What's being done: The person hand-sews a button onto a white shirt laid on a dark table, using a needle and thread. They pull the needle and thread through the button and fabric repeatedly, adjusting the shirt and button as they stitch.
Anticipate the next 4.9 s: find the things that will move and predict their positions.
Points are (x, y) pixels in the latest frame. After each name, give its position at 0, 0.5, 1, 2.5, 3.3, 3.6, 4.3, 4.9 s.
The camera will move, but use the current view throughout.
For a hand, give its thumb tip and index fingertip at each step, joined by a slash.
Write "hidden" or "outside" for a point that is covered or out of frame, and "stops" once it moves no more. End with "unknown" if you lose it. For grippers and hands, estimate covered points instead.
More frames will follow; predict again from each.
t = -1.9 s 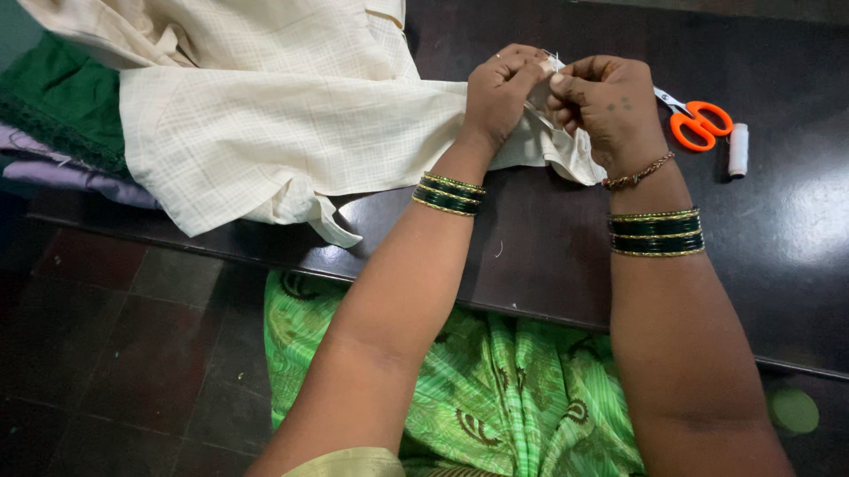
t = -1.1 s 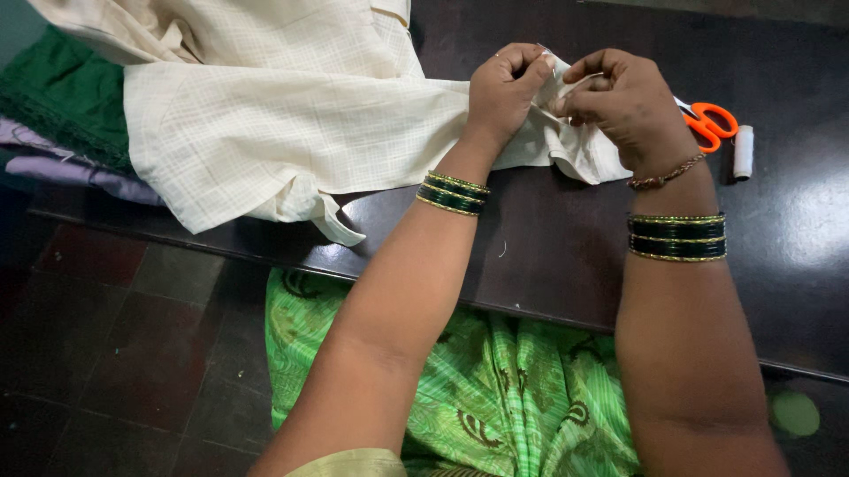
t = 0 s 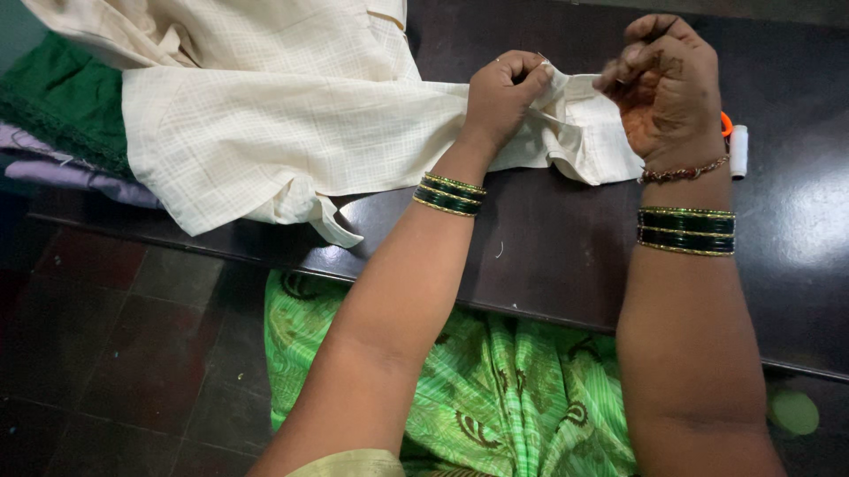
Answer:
sewing needle with white thread: (609, 70) (589, 68) (564, 84) (558, 78) (553, 77) (553, 75) (553, 74) (544, 67)
right hand: (637, 56)/(641, 36) (601, 60)/(595, 63) (569, 89)/(567, 92) (563, 86)/(566, 88) (571, 98)/(575, 95) (610, 109)/(615, 106) (563, 101)/(570, 94) (565, 131)/(566, 124)

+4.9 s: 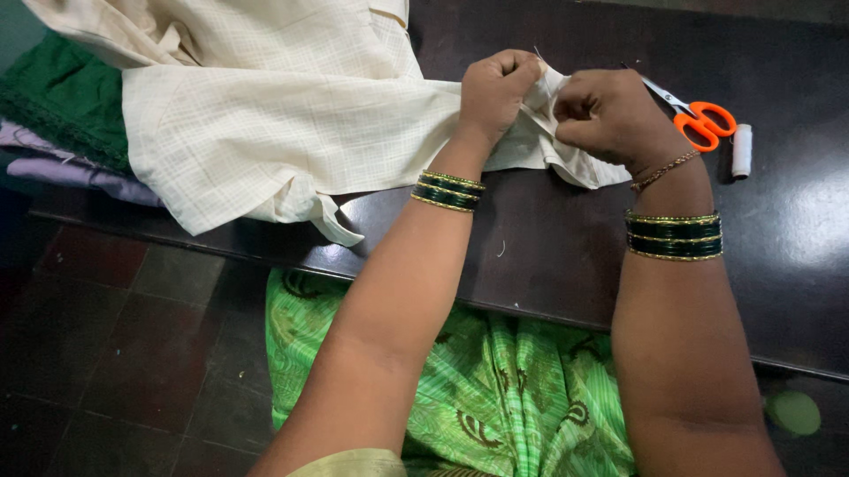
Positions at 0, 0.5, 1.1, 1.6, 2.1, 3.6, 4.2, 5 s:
sewing needle with white thread: (543, 66) (549, 86) (560, 65) (562, 67) (564, 82) (592, 71) (606, 63) (624, 58)
left hand: (538, 66)/(543, 71) (544, 69)/(545, 73) (553, 73)/(554, 81) (556, 83)/(554, 89) (563, 98)/(561, 103) (565, 94)/(560, 101) (568, 98)/(561, 104) (572, 113)/(566, 118)
right hand: (564, 130)/(565, 124) (557, 106)/(569, 97) (560, 91)/(560, 93) (582, 68)/(579, 68) (570, 79)/(571, 81) (609, 45)/(613, 45) (622, 40)/(627, 39) (643, 36)/(649, 34)

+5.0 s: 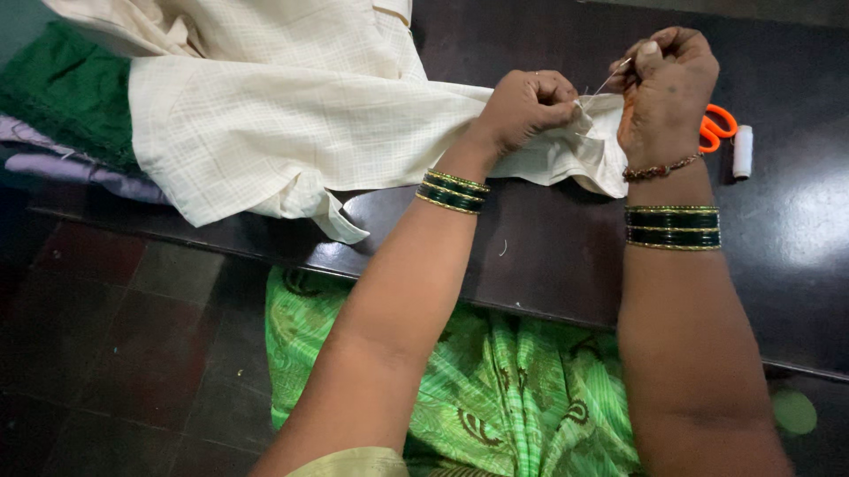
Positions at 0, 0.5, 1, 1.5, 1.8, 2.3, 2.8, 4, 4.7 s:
sewing needle with white thread: (629, 60) (646, 56) (652, 55) (663, 54) (665, 54) (667, 54) (662, 54) (597, 66) (588, 66)
left hand: (576, 114)/(570, 118) (575, 121)/(560, 124) (578, 118)/(567, 124) (574, 107)/(568, 111) (576, 115)/(562, 121) (577, 120)/(564, 124) (568, 104)/(570, 103) (556, 82)/(549, 86) (556, 85)/(547, 91)
right hand: (648, 38)/(654, 36) (668, 36)/(672, 35) (677, 30)/(680, 29) (678, 34)/(678, 31) (675, 37)/(675, 36) (676, 43)/(675, 41) (674, 26)/(684, 17) (604, 61)/(600, 62) (587, 74)/(588, 79)

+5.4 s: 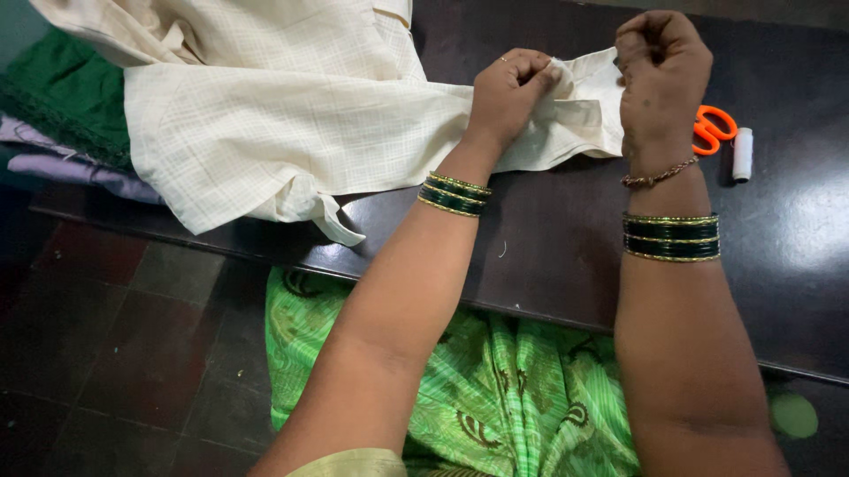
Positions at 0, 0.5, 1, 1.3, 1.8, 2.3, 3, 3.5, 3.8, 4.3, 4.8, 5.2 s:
sewing needle with white thread: (618, 56) (573, 74) (563, 79) (562, 80) (562, 80) (561, 80) (561, 80) (562, 78) (562, 77) (564, 75) (559, 77) (558, 79)
right hand: (623, 27)/(625, 31) (579, 79)/(577, 70) (568, 89)/(574, 91) (566, 88)/(568, 92) (568, 90)/(570, 94) (565, 88)/(563, 92) (563, 89)/(564, 92) (563, 85)/(563, 92) (564, 84)/(563, 91) (563, 78)/(562, 88) (563, 84)/(565, 86) (565, 90)/(563, 94)

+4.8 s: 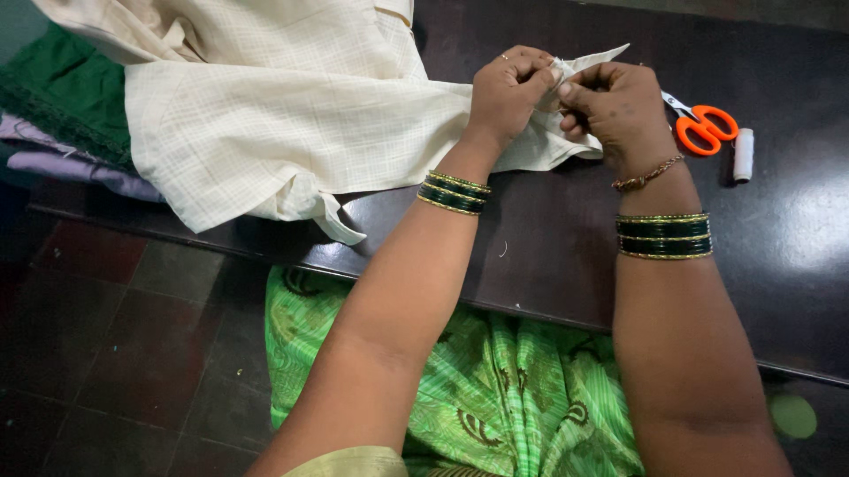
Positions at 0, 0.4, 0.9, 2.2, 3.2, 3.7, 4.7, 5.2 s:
sewing needle with white thread: (560, 78) (558, 80) (563, 70) (569, 80) (598, 70) (625, 56) (559, 63) (559, 62)
left hand: (552, 72)/(553, 78) (553, 70)/(551, 80) (553, 72)/(553, 82) (564, 93)/(562, 102) (568, 100)/(563, 110) (560, 80)/(568, 91) (546, 68)/(558, 79) (547, 69)/(556, 84)
right hand: (563, 85)/(566, 88) (565, 91)/(563, 95) (561, 83)/(559, 93) (575, 76)/(574, 80) (611, 49)/(595, 60) (609, 50)/(608, 46) (588, 67)/(576, 67) (584, 62)/(576, 67)

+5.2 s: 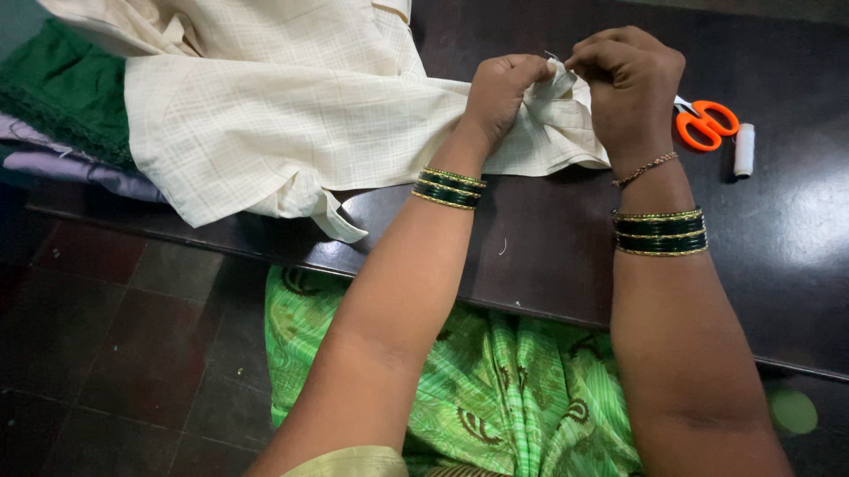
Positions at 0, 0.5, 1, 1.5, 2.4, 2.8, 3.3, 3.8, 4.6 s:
sewing needle with white thread: (557, 58) (558, 60) (569, 63) (584, 54) (612, 51) (617, 49) (627, 41) (639, 37) (632, 45)
right hand: (582, 59)/(574, 64) (579, 62)/(571, 65) (578, 53)/(578, 49) (601, 43)/(596, 39) (635, 24)/(632, 26) (636, 21)/(633, 24) (650, 16)/(644, 19) (665, 13)/(655, 17) (639, 30)/(637, 30)

